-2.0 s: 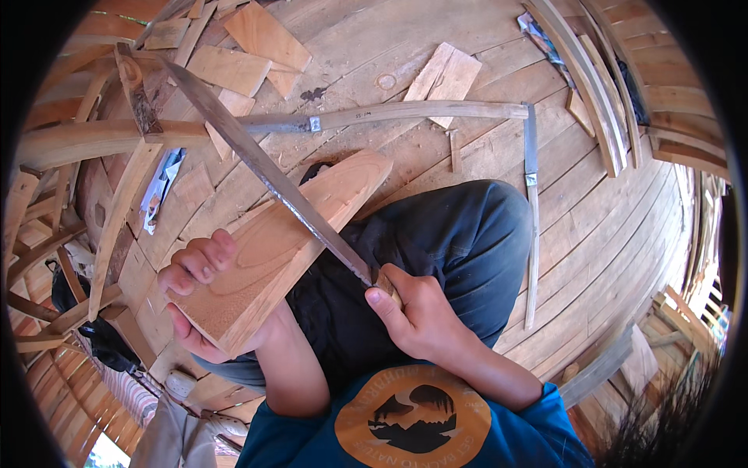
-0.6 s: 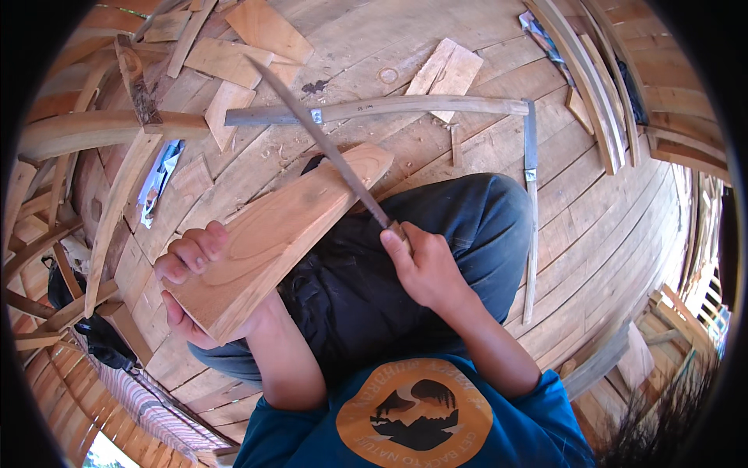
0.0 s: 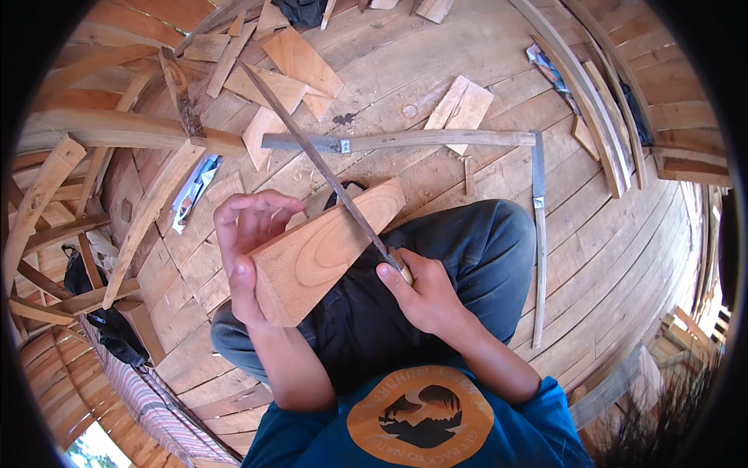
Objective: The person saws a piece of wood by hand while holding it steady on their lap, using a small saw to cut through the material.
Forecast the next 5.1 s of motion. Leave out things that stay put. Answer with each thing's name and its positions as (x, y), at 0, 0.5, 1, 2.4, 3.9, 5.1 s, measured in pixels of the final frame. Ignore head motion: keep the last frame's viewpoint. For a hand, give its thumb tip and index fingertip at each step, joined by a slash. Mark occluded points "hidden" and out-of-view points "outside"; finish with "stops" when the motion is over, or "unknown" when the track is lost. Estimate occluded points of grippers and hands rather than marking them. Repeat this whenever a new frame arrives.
tapered wooden block: (325, 250) (333, 261) (380, 274) (382, 272) (368, 273) (349, 277)
machete with wooden handle: (331, 178) (345, 188) (314, 180) (380, 190) (319, 217) (273, 254)
left hand: (240, 266)/(262, 220) (319, 293)/(247, 243) (379, 319)/(340, 285) (382, 325)/(339, 296) (360, 316)/(312, 290) (327, 328)/(283, 309)
right hand: (380, 266)/(397, 279) (392, 283)/(400, 293) (413, 304)/(414, 315) (435, 297)/(437, 312) (413, 318)/(425, 323) (379, 334)/(400, 332)

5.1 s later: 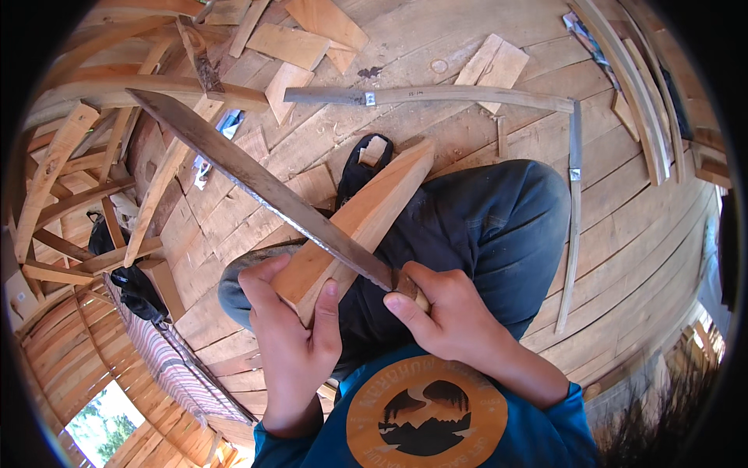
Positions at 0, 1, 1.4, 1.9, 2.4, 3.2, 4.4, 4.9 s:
tapered wooden block: (356, 226) (357, 225) (355, 235) (342, 231) (350, 228) (342, 229) (330, 234) (342, 239)
machete with wooden handle: (278, 199) (256, 212) (306, 191) (303, 178) (281, 204) (345, 171) (294, 183) (270, 212)
left hand: (328, 282)/(281, 257) (334, 282)/(283, 255) (336, 293)/(283, 258) (321, 288)/(270, 258) (321, 291)/(270, 260) (319, 287)/(266, 255) (304, 283)/(261, 257) (313, 290)/(270, 265)
right hand: (386, 294)/(412, 295) (382, 313)/(413, 308) (403, 284)/(430, 287) (392, 281)/(421, 285) (387, 283)/(415, 286) (415, 253)/(438, 261) (376, 261)/(404, 269) (366, 288)/(397, 282)

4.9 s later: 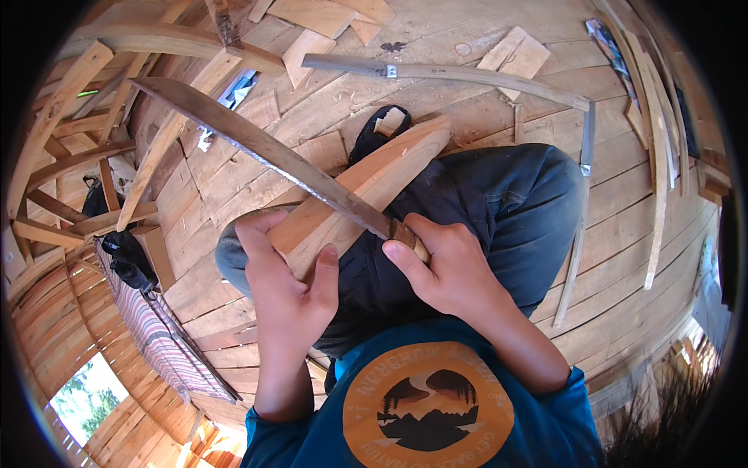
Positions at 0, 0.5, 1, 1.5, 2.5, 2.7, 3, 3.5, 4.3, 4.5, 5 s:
tapered wooden block: (360, 194) (365, 190) (359, 195) (359, 192) (342, 190) (339, 192) (345, 194) (341, 194) stops
machete with wooden handle: (284, 161) (303, 149) (305, 146) (383, 114) (305, 145) (336, 127) (307, 148) (351, 128) (347, 127) (389, 118) (369, 125)
left hand: (323, 248)/(280, 216) (325, 243)/(281, 209) (328, 245)/(284, 214) (339, 244)/(289, 206) (305, 243)/(263, 214) (302, 244)/(261, 217) (304, 249)/(264, 222) (300, 244)/(261, 218) (302, 239)/(260, 212) stops
right hand: (382, 248)/(411, 248) (390, 243)/(417, 249) (389, 242)/(419, 249) (436, 210)/(450, 230) (394, 212)/(422, 226) (394, 206)/(420, 220) (386, 215)/(415, 228) (408, 208)/(432, 222) (417, 189)/(442, 210) (432, 181)/(451, 208) (419, 190)/(443, 215)

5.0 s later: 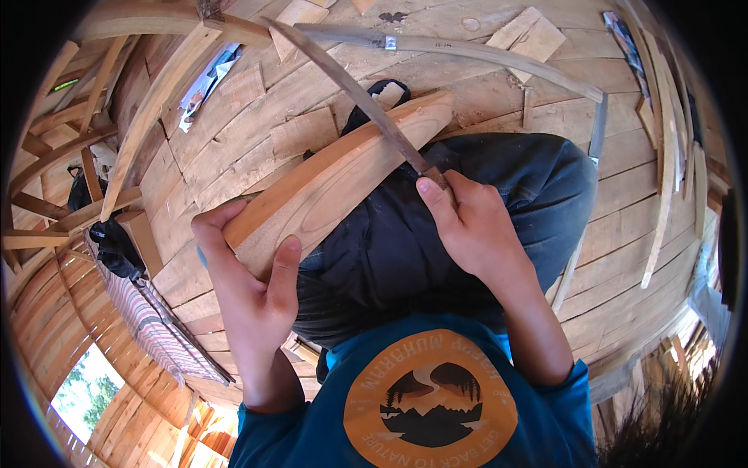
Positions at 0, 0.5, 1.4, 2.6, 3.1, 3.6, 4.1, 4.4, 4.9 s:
tapered wooden block: (331, 179) (328, 183) (326, 186) (351, 169) (208, 117) outside (149, 15) outside outside
machete with wooden handle: (367, 103) (373, 106) (354, 119) (467, 184) (648, 234) (623, 241) (654, 201) (692, 278) (692, 278)
long-handled hand saw: (451, 48) (451, 48) (451, 48) (451, 48) (451, 48) (451, 48) (451, 48) (468, 53) (511, 50)
left hand: (287, 239)/(239, 206) (284, 238)/(239, 207) (284, 230)/(236, 198) (288, 225)/(250, 190) (181, 150)/(117, 95) unknown
right hand: (422, 181)/(446, 207) (428, 171)/(449, 196) (413, 178)/(439, 201) (478, 208)/(485, 227) (605, 260)/(605, 269) (583, 277)/(586, 287) (603, 192)/(621, 191) (494, 77)/(498, 56) (501, 55)/(509, 45)

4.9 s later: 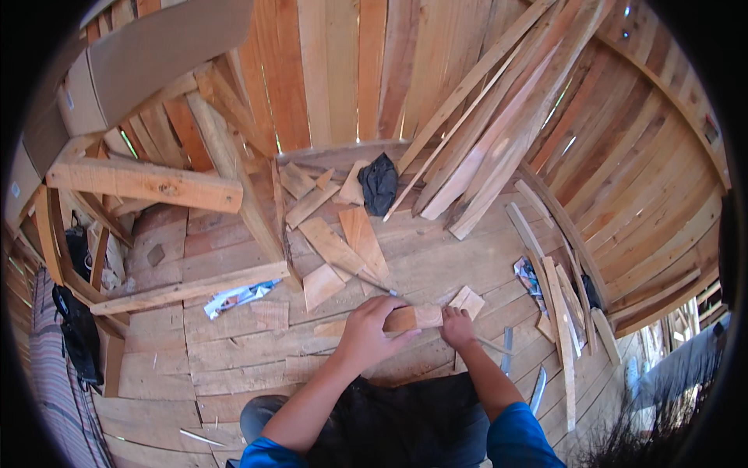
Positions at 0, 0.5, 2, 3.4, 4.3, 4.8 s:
tapered wooden block: (403, 319) (395, 297) (389, 310) stops
long-handled hand saw: (450, 325) (536, 284) (453, 310) (460, 311) stops
left hand: (418, 331)/(405, 308) (434, 292)/(425, 276) (415, 310)/(403, 296) (420, 306)/(405, 293) stops
right hand: (443, 326)/(448, 318) (532, 328)/(532, 335) (465, 346)/(470, 344) (472, 348)/(475, 344) stops

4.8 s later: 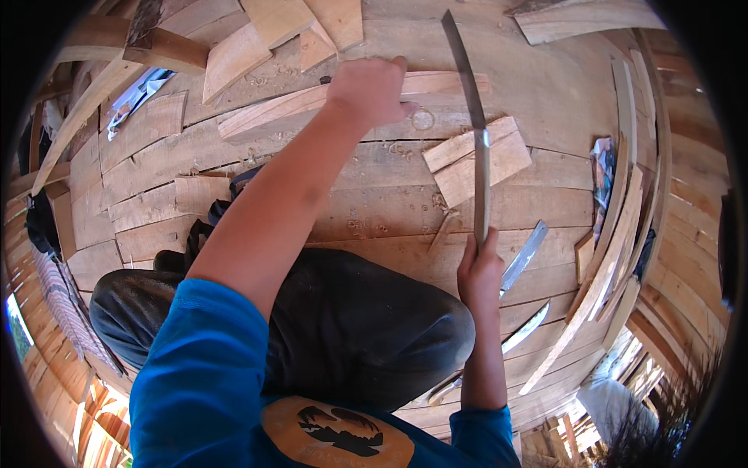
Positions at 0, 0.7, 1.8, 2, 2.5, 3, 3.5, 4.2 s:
long-handled hand saw: (483, 161) (476, 157) (477, 149) (485, 183) (480, 154) (481, 158) (479, 158) (483, 188)
right hand: (471, 234)/(480, 229) (462, 235)/(470, 226) (459, 236)/(469, 225) (461, 256)/(471, 246) (464, 237)/(473, 228) (462, 239)/(471, 233) (461, 242)/(470, 234) (459, 261)/(470, 250)

